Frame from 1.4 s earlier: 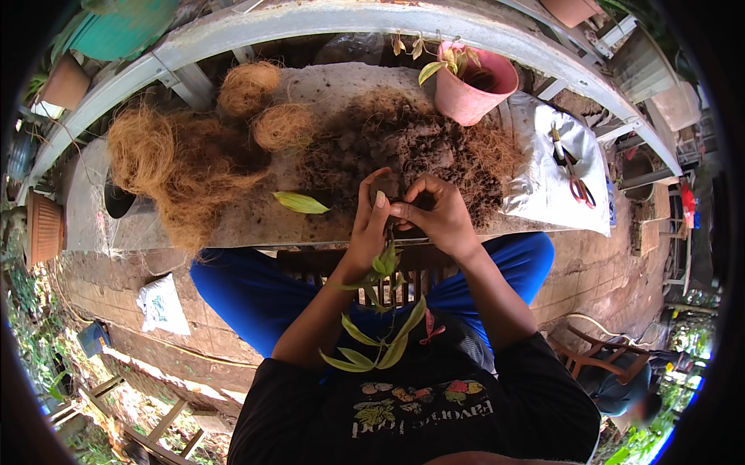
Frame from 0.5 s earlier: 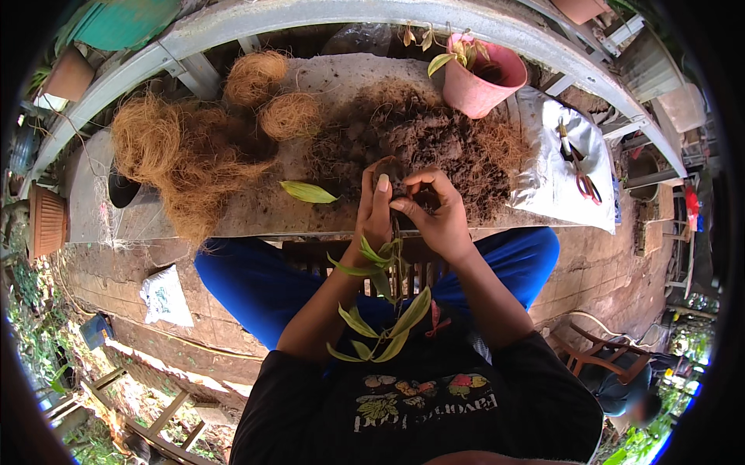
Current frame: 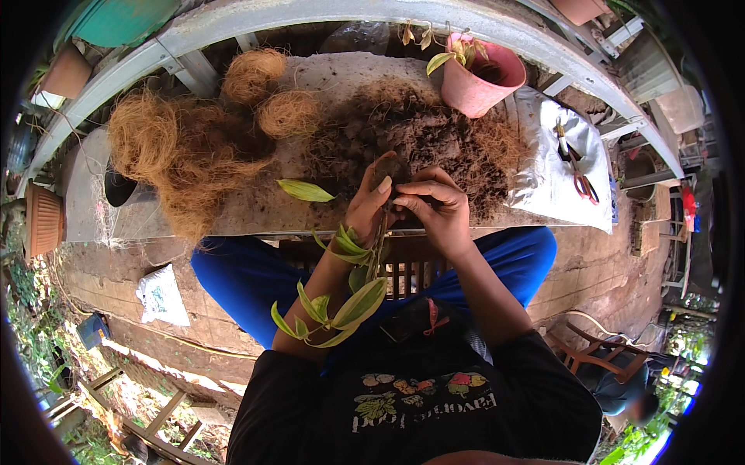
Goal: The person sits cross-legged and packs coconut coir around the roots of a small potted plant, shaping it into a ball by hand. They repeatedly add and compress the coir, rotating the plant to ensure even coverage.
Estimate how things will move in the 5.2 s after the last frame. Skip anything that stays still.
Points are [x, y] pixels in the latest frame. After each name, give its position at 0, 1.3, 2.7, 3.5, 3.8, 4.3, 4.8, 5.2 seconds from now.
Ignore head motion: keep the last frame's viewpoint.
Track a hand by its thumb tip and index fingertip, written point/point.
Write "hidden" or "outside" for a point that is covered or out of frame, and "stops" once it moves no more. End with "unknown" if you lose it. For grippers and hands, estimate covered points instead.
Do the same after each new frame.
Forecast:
leafy plant with soil root ball: [391, 184] [407, 199] [393, 194] [387, 190] [387, 190] [386, 188] [376, 184] [377, 183]
left hand: [383, 176]/[392, 155] [414, 196]/[422, 176] [382, 173]/[401, 171] [373, 172]/[392, 162] [374, 171]/[391, 162] [410, 191]/[392, 161] [404, 186]/[386, 159] [403, 184]/[387, 160]
right hand: [397, 203]/[398, 187] [470, 134]/[477, 141] [424, 203]/[421, 193] [500, 159]/[501, 154] [481, 170]/[484, 155] [428, 206]/[430, 189] [457, 175]/[456, 166] [425, 206]/[424, 185]

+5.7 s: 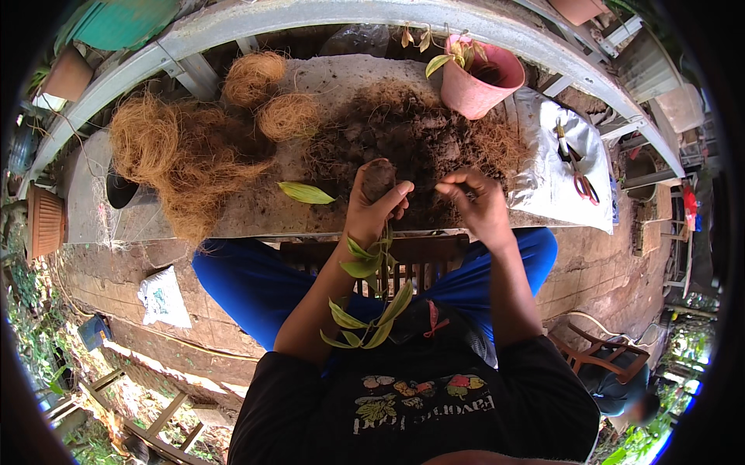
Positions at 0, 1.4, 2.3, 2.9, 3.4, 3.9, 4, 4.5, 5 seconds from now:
leafy plant with soil root ball: [380, 186] [382, 193] [401, 192] [406, 193] [401, 194] [399, 194] [400, 194] [407, 194] [413, 194]
left hand: [404, 184]/[388, 163] [362, 170]/[389, 167] [389, 177]/[406, 165] [399, 180]/[403, 160] [391, 180]/[403, 159] [390, 180]/[403, 160] [390, 179]/[403, 160] [412, 189]/[414, 170] [416, 194]/[419, 171]
right hand: [446, 187]/[445, 180] [485, 172]/[482, 157] [413, 201]/[418, 190] [426, 182]/[424, 171] [428, 186]/[425, 170] [438, 184]/[437, 184] [467, 163]/[462, 163] [424, 184]/[431, 184] [447, 167]/[450, 172]

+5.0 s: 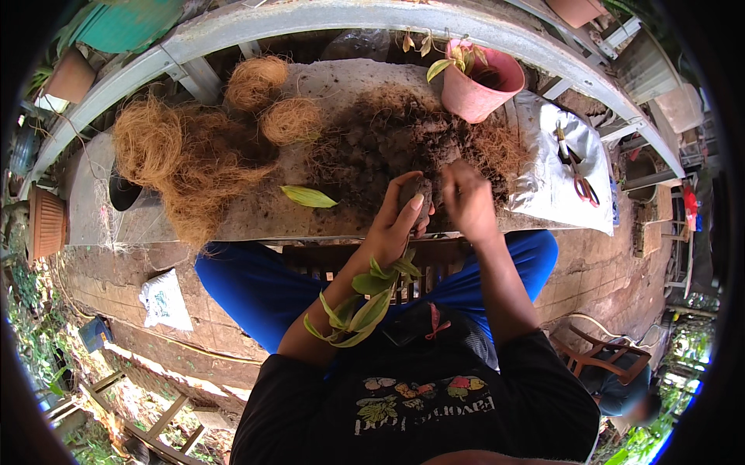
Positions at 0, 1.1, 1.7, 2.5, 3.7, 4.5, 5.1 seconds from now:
leafy plant with soil root ball: [414, 198] [412, 185] [417, 189] [401, 188] [408, 200] [405, 200] [403, 193]
left hand: [417, 197]/[420, 175] [394, 184]/[394, 151] [403, 192]/[393, 154] [377, 185]/[381, 165] [396, 182]/[408, 169] [384, 182]/[402, 167] [388, 181]/[405, 165]
right hand: [448, 171]/[451, 176] [407, 201]/[413, 151] [421, 206]/[419, 167] [401, 203]/[397, 171] [413, 190]/[401, 179] [415, 186]/[398, 177] [415, 181]/[411, 165]

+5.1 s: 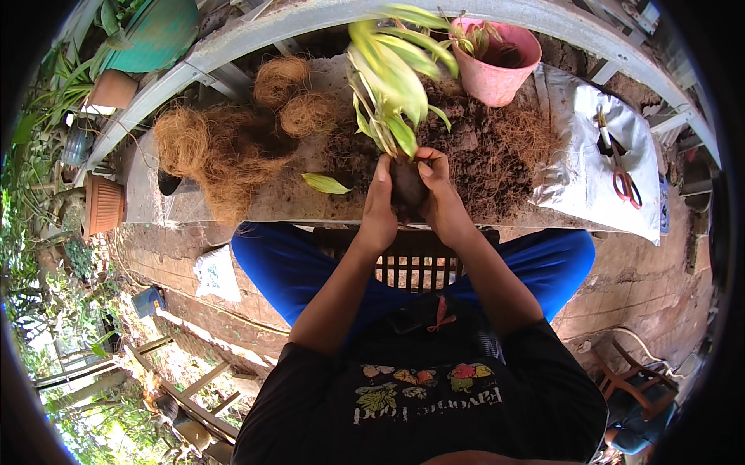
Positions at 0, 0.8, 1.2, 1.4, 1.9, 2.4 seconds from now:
leafy plant with soil root ball: [406, 181] [397, 179] [387, 185] [387, 183] [399, 177] [392, 182]
left hand: [386, 169]/[409, 152] [376, 173]/[393, 161] [371, 172]/[388, 176] [366, 170]/[389, 171] [373, 170]/[394, 157] [383, 181]/[384, 161]
right hand: [417, 169]/[417, 152] [400, 195]/[401, 166] [393, 206]/[390, 179] [392, 204]/[389, 178] [404, 187]/[402, 169] [401, 199]/[397, 184]

